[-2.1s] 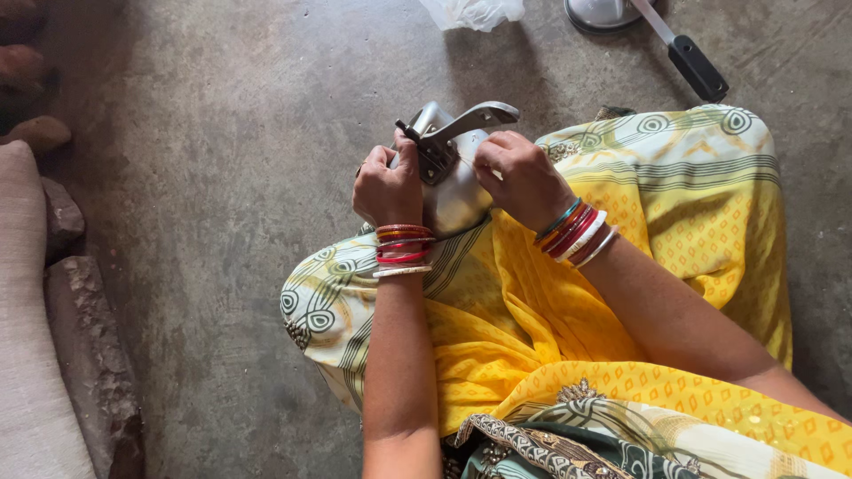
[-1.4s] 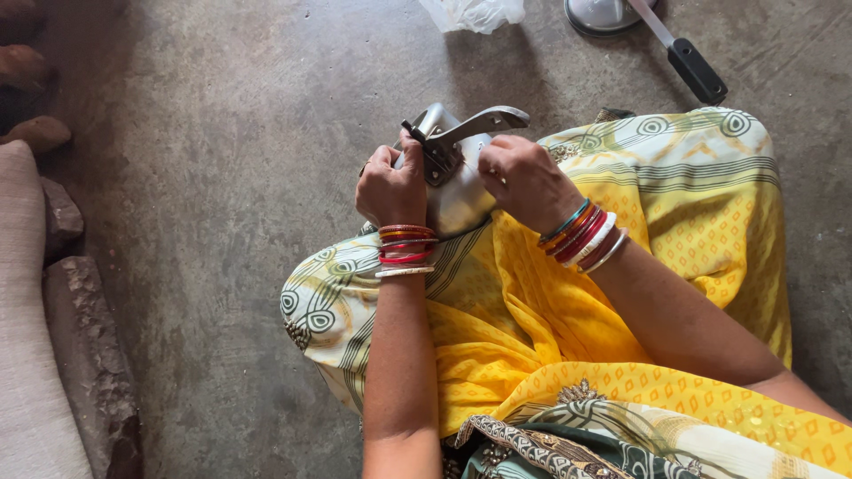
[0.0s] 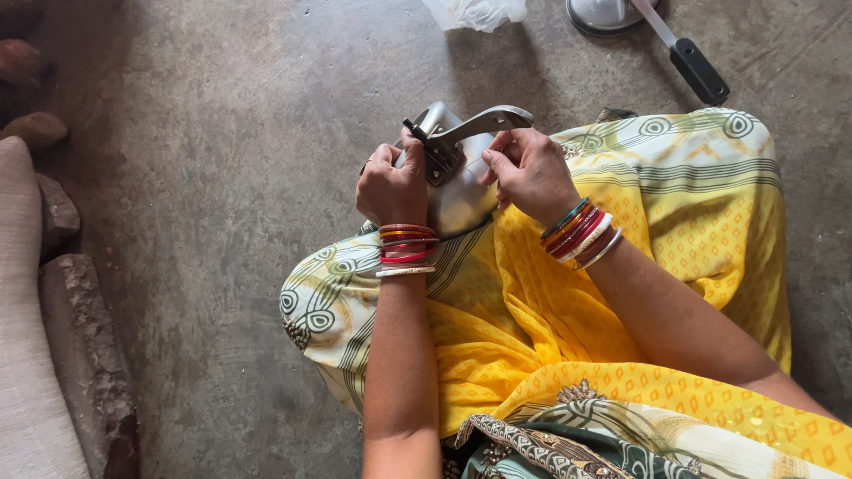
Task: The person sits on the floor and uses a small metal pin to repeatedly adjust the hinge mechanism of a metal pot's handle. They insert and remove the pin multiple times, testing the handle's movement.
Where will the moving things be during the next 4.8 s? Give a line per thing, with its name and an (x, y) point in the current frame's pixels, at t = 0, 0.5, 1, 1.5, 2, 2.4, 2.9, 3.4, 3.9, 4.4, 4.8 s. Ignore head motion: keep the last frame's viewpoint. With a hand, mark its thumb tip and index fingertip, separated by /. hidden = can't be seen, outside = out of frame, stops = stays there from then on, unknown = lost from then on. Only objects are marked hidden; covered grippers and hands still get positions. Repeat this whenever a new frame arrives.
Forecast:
right hand: (487, 153)/(489, 157) (486, 145)/(487, 154) (487, 155)/(487, 159) (477, 163)/(481, 167) (477, 164)/(480, 167) (476, 168)/(479, 172) (475, 169)/(478, 176) stops

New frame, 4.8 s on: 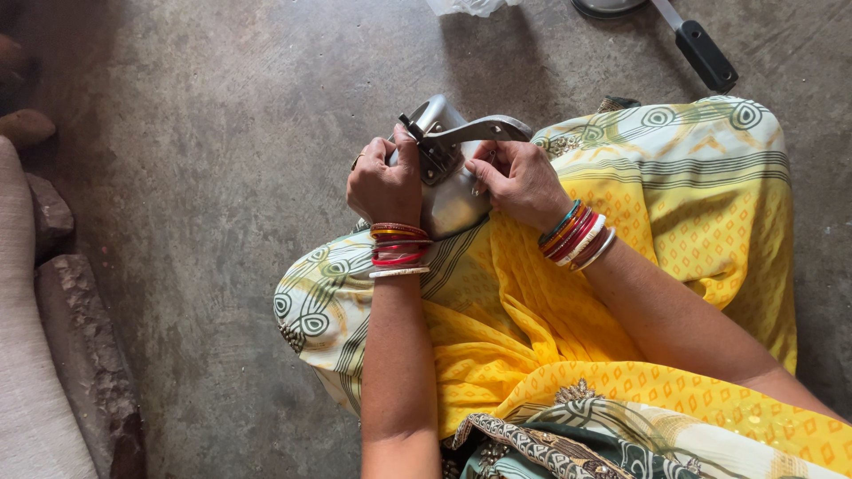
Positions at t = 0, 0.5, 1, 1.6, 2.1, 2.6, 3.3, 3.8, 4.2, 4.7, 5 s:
thin metal pins: (465, 162) (464, 164) (465, 165) (464, 165) (463, 166) (479, 175) (478, 167) (483, 151) (485, 151) (493, 156) (506, 127)
left hand: (400, 126)/(396, 155) (400, 127)/(396, 155) (398, 129)/(396, 155) (397, 129)/(395, 155) (396, 128)/(395, 157) (396, 126)/(394, 155) (425, 119)/(417, 154) (433, 117)/(423, 154) (434, 119)/(426, 159) (427, 122)/(421, 162) (426, 122)/(421, 163)
right hand: (471, 164)/(471, 172) (471, 164)/(471, 172) (470, 165)/(470, 173) (470, 165)/(470, 173) (470, 167)/(470, 173) (483, 150)/(488, 145) (484, 149)/(492, 148) (491, 133)/(502, 132) (490, 138)/(498, 136) (511, 130)/(508, 126) (514, 128)/(513, 125)

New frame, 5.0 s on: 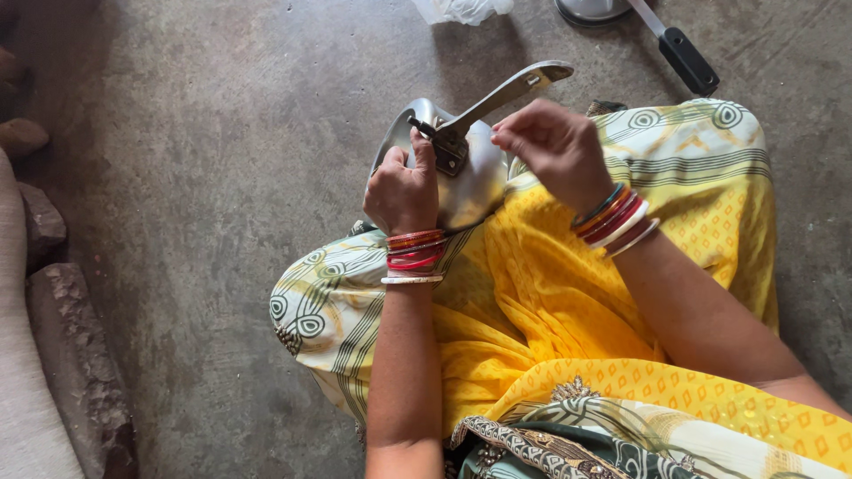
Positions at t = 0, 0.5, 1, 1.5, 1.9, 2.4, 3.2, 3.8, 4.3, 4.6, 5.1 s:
thin metal pins: (494, 136) (475, 156) (477, 150) (479, 156) (480, 162) (479, 166) (489, 157) (486, 171) (488, 176) (483, 159) (480, 156)
right hand: (502, 136)/(501, 134) (489, 169)/(488, 165) (485, 158)/(490, 155) (486, 160)/(493, 156) (488, 163)/(494, 156) (487, 172)/(492, 170) (494, 168)/(503, 160) (492, 178)/(495, 168) (496, 186)/(496, 175) (496, 175)/(497, 162) (490, 165)/(492, 157)

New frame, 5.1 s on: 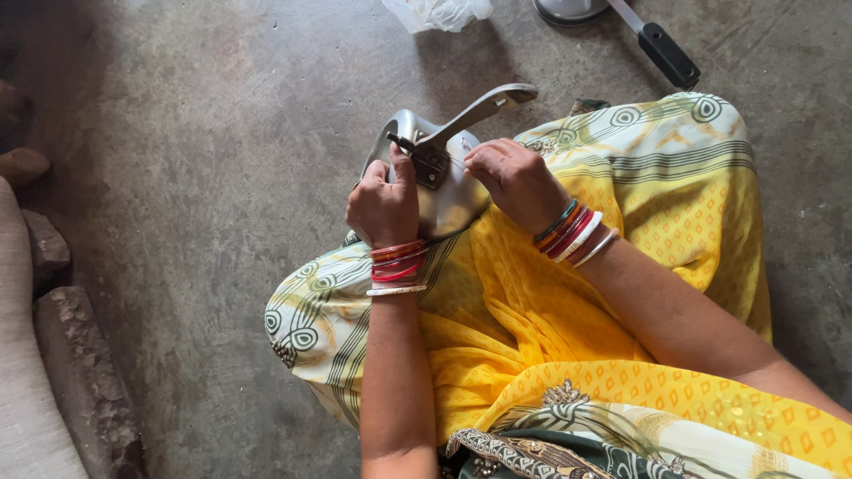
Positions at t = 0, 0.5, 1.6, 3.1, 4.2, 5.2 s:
steel pressure cooker pot with metal handle: (425, 176) (427, 176) (426, 177) (375, 157) (410, 175) (434, 177)
thin metal pins: (461, 161) (471, 165) (473, 164) (521, 149) (515, 144) (467, 170)
left hand: (396, 146)/(395, 180) (413, 147)/(406, 181) (413, 148)/(406, 181) (418, 146)/(391, 163) (373, 156)/(377, 187) (411, 154)/(402, 187)
right hand: (470, 169)/(472, 161) (481, 169)/(480, 165) (486, 172)/(488, 171) (531, 144)/(529, 140) (530, 144)/(527, 141) (475, 156)/(482, 156)

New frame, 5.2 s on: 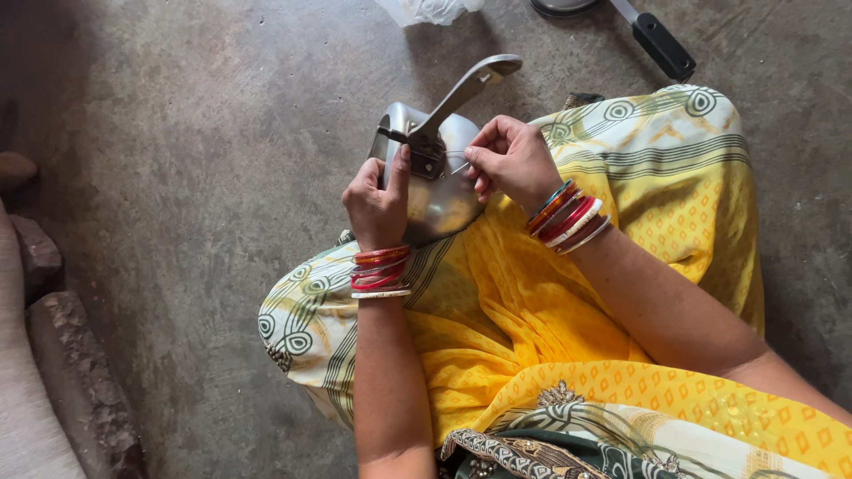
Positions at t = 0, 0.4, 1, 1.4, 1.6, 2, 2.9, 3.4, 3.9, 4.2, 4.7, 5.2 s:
steel pressure cooker pot with metal handle: (426, 173) (424, 173) (403, 161) (349, 174) (346, 178) (343, 179) (344, 173) (343, 174) (342, 171) (334, 158) stops
thin metal pins: (459, 165) (457, 173) (521, 128) (486, 164) (485, 162) (485, 159) (483, 152) (458, 169) (461, 169) (469, 216) hidden hidden
left hand: (401, 150)/(393, 183) (407, 150)/(394, 184) (414, 152)/(391, 180) (347, 147)/(341, 189) (344, 149)/(338, 193) (342, 151)/(338, 196) (360, 149)/(347, 183) (362, 149)/(348, 182) (373, 145)/(351, 183) (393, 149)/(364, 171) (383, 162)/(351, 170) (491, 226)/(479, 224)
right hand: (467, 150)/(474, 150) (463, 164)/(470, 165) (531, 124)/(528, 122) (496, 145)/(490, 151) (451, 218)/(453, 218) (434, 168)/(435, 170) (497, 149)/(496, 152) (466, 175)/(480, 161) (463, 158)/(465, 163) (480, 223)/(486, 224) (480, 197)/(486, 200) (483, 169)/(486, 166)

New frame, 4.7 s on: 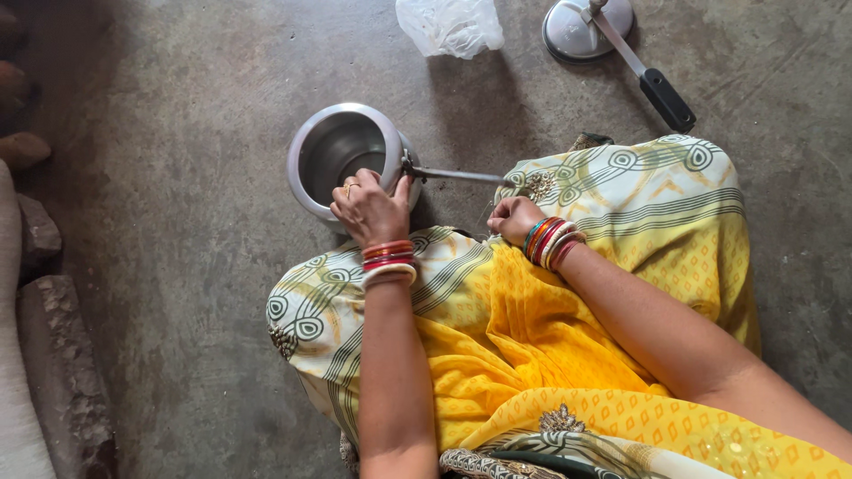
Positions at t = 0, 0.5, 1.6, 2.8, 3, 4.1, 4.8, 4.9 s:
left hand: (407, 178)/(376, 182) (500, 249)/(488, 247) (409, 206)/(421, 211) (408, 224)/(409, 231) (411, 226)/(408, 227) stops
right hand: (489, 223)/(494, 226) (495, 196)/(497, 193) (463, 246)/(462, 235) (423, 216)/(422, 218) (423, 217)/(420, 215) (423, 215)/(422, 218) stops

